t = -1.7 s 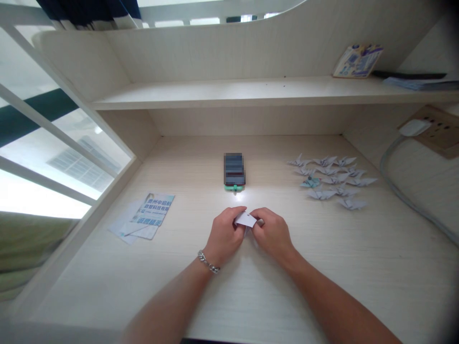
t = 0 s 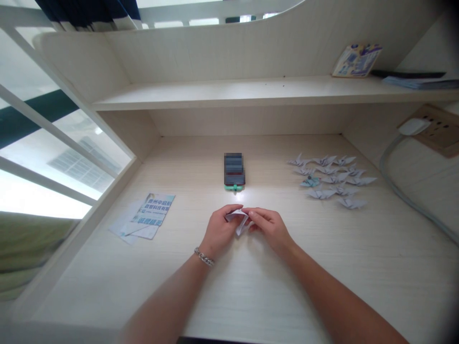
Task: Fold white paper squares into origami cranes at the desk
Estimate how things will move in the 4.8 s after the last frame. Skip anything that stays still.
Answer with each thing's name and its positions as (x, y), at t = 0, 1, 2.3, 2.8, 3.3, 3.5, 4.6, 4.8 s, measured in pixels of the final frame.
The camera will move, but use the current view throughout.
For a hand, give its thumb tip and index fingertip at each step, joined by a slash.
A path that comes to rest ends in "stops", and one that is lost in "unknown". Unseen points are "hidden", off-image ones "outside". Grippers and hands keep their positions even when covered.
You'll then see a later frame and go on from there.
folded white origami paper: (240, 221) (242, 224) (243, 224) (243, 226) (243, 227) (244, 228) (246, 231) (246, 231)
left hand: (241, 215)/(244, 207) (245, 219)/(249, 210) (247, 225)/(251, 213) (247, 225)/(251, 218) (248, 224)/(252, 225) (245, 228)/(250, 229) (246, 234)/(249, 239) (246, 234)/(248, 239)

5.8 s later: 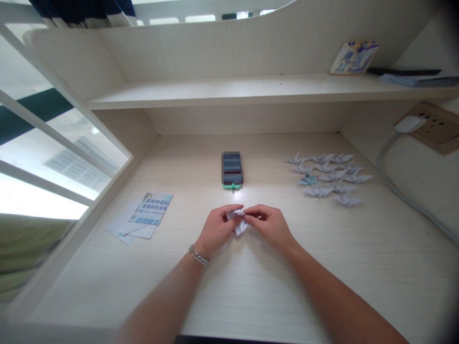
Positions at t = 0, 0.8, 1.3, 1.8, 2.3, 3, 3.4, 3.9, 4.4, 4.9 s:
left hand: (242, 217)/(244, 208) (242, 221)/(243, 203) (242, 220)/(244, 210) (242, 218)/(245, 211) (242, 218)/(243, 212) (242, 216)/(243, 215) (243, 219)/(244, 218) (243, 225)/(244, 228) (243, 220)/(240, 205) (245, 220)/(243, 211)

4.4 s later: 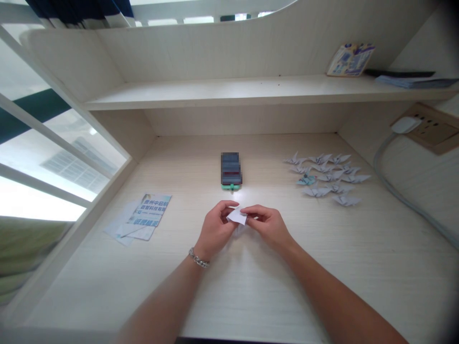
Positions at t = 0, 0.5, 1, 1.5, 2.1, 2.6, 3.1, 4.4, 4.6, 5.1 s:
folded white origami paper: (238, 218) (241, 218) (245, 217) (247, 215) (247, 221) (248, 219) (248, 219) (243, 220) stops
left hand: (242, 220)/(239, 206) (244, 220)/(242, 211) (244, 221)/(242, 208) (240, 218)/(242, 209) (240, 215)/(244, 213) (241, 216)/(245, 214) (242, 216)/(245, 215) (242, 215)/(242, 216) stops
right hand: (246, 219)/(241, 212) (247, 216)/(243, 211) (249, 212)/(245, 209) (250, 210)/(246, 210) (246, 215)/(244, 214) stops

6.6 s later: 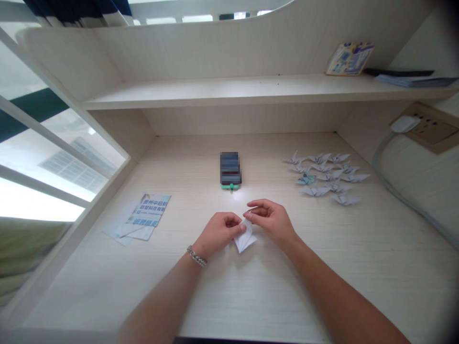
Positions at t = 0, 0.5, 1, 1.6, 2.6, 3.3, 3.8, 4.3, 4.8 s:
folded white origami paper: (245, 235) (245, 235) (246, 235) (243, 221) (246, 214) (242, 222) (242, 224) (241, 221) (243, 214)
left hand: (246, 228)/(245, 231) (246, 228)/(245, 231) (246, 227)/(246, 231) (241, 217)/(238, 213) (251, 232)/(247, 214) (239, 216)/(240, 213) (238, 217)/(242, 215) (244, 218)/(238, 209) (249, 226)/(244, 215)
right hand: (248, 216)/(248, 207) (250, 212)/(247, 206) (249, 213)/(246, 207) (243, 218)/(240, 215) (249, 209)/(248, 208) (248, 217)/(243, 211) (247, 217)/(244, 214) (246, 215)/(246, 212) (249, 212)/(251, 209)

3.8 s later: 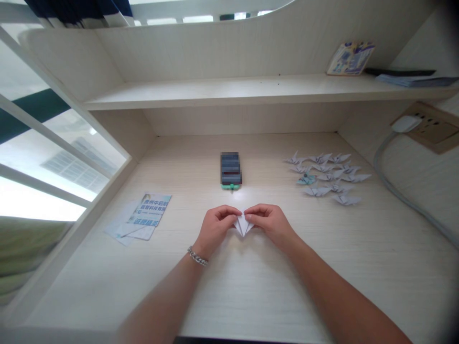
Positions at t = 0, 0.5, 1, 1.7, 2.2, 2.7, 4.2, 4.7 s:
folded white origami paper: (242, 224) (241, 221) (243, 214) (241, 217) (241, 212) stops
left hand: (238, 217)/(242, 215) (244, 218)/(239, 209) (249, 226)/(244, 215) (241, 214)/(241, 216) (246, 221)/(242, 216) (246, 221)/(243, 215) (245, 225)/(244, 216) (245, 220)/(245, 216)
right hand: (247, 217)/(244, 214) (246, 215)/(246, 212) (249, 212)/(251, 209) (246, 213)/(247, 208) stops

